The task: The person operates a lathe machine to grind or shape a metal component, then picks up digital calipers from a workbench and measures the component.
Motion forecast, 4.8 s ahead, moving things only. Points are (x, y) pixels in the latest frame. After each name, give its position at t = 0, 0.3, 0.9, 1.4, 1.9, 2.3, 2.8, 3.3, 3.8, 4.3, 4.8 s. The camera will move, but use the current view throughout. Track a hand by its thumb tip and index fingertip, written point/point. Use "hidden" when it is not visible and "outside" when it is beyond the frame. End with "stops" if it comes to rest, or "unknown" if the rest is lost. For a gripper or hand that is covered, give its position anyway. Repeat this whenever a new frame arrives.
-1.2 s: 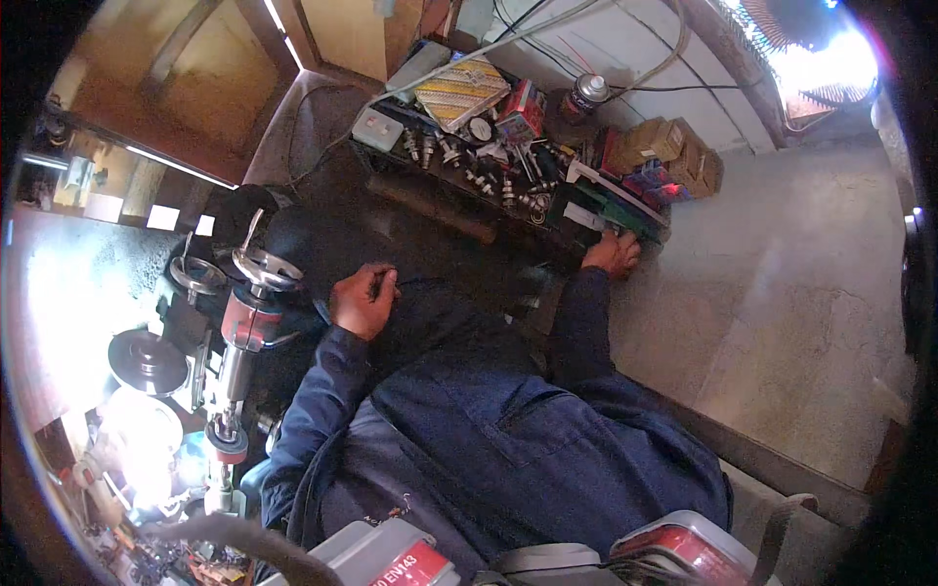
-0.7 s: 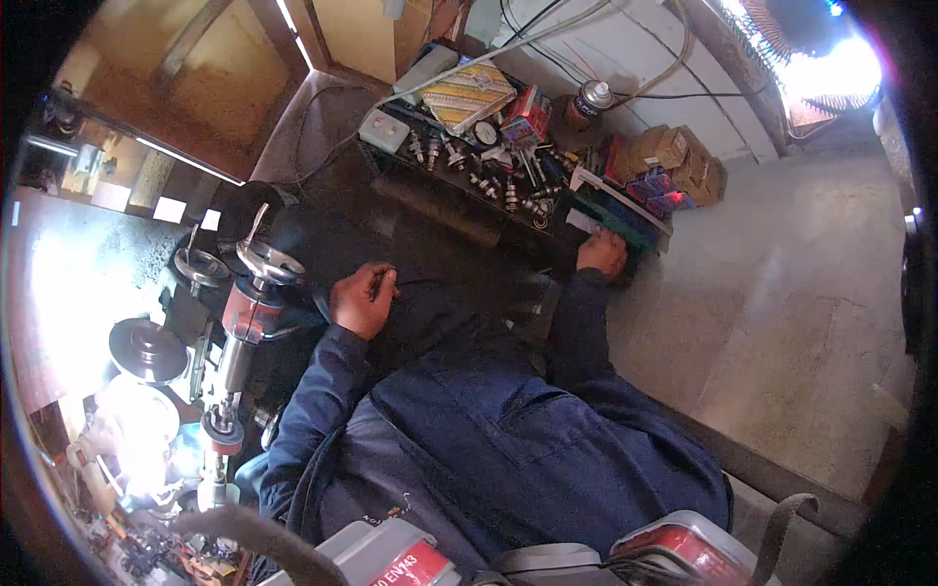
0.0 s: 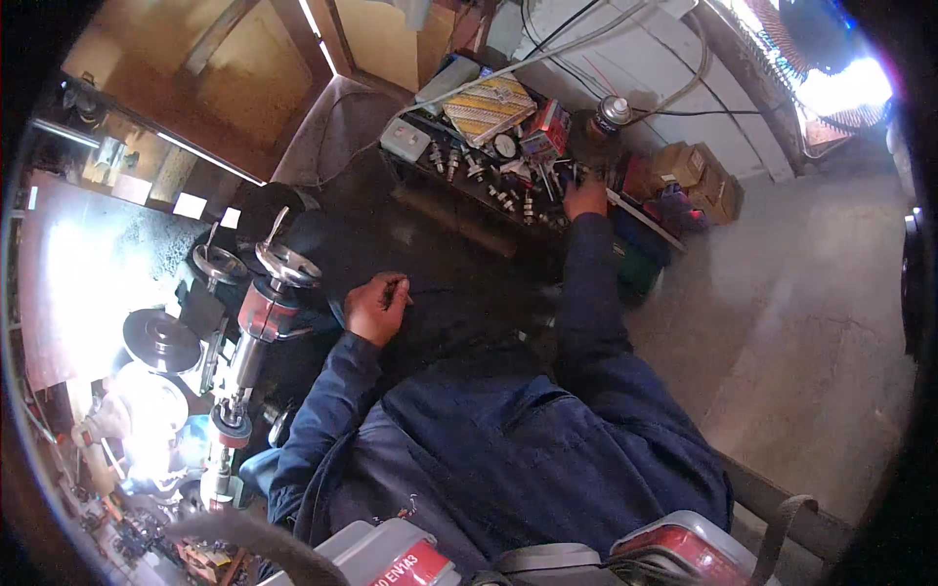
digital caliper: hidden hidden (578, 151) (439, 202) (404, 241) (398, 253) (401, 264) (405, 257) (459, 248) (562, 269) (555, 270)
left hand: (404, 283)/(402, 279) (404, 282)/(402, 279) (410, 272)/(411, 266) (372, 229)/(398, 230) (341, 281)/(362, 257) (373, 270)/(348, 226) (368, 244)/(357, 215) (363, 260)/(358, 225) (409, 220)/(418, 210) (532, 222)/(529, 228) (537, 257)/(530, 240)
right hand: (567, 181)/(583, 180) (538, 165)/(551, 164) (583, 183)/(605, 188) (487, 209)/(516, 181) (433, 255)/(459, 217) (431, 266)/(453, 227) (431, 277)/(450, 234) (434, 272)/(456, 231) (475, 272)/(490, 236) (569, 283)/(591, 268) (563, 281)/(580, 270)

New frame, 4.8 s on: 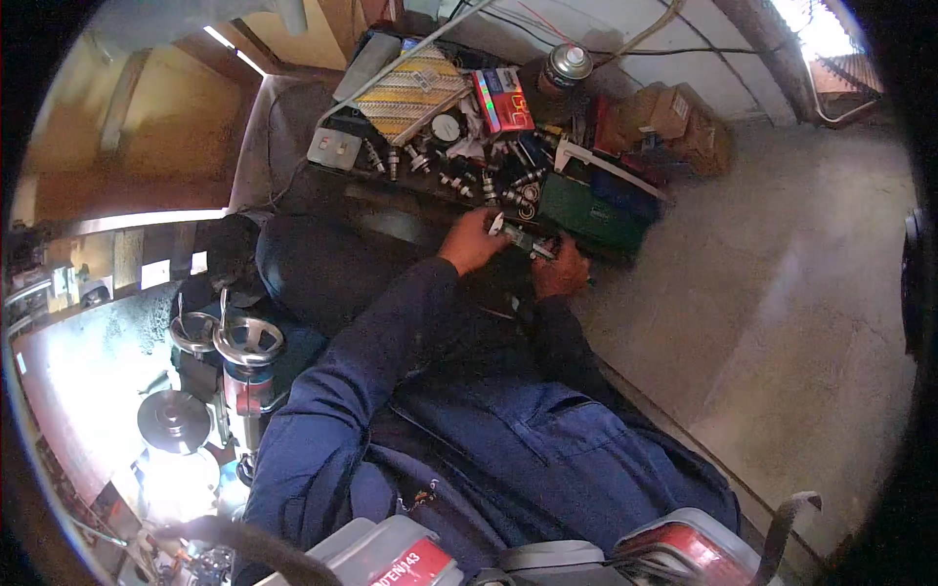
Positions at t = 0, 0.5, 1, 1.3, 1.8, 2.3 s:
digital caliper: (531, 243) (541, 247) (549, 254) (551, 260) (552, 255) (570, 234)
green plastic case: (591, 220) (591, 220) (597, 216) (596, 218) (591, 213) (605, 204)
left hand: (507, 237)/(497, 216) (518, 228)/(517, 217) (548, 179)/(560, 195) (553, 185)/(555, 203) (544, 175)/(549, 187) (538, 158)/(557, 167)
right hand: (542, 250)/(559, 235) (548, 254)/(568, 238) (559, 258)/(577, 238) (550, 257)/(582, 238) (551, 255)/(581, 238) (579, 248)/(597, 237)

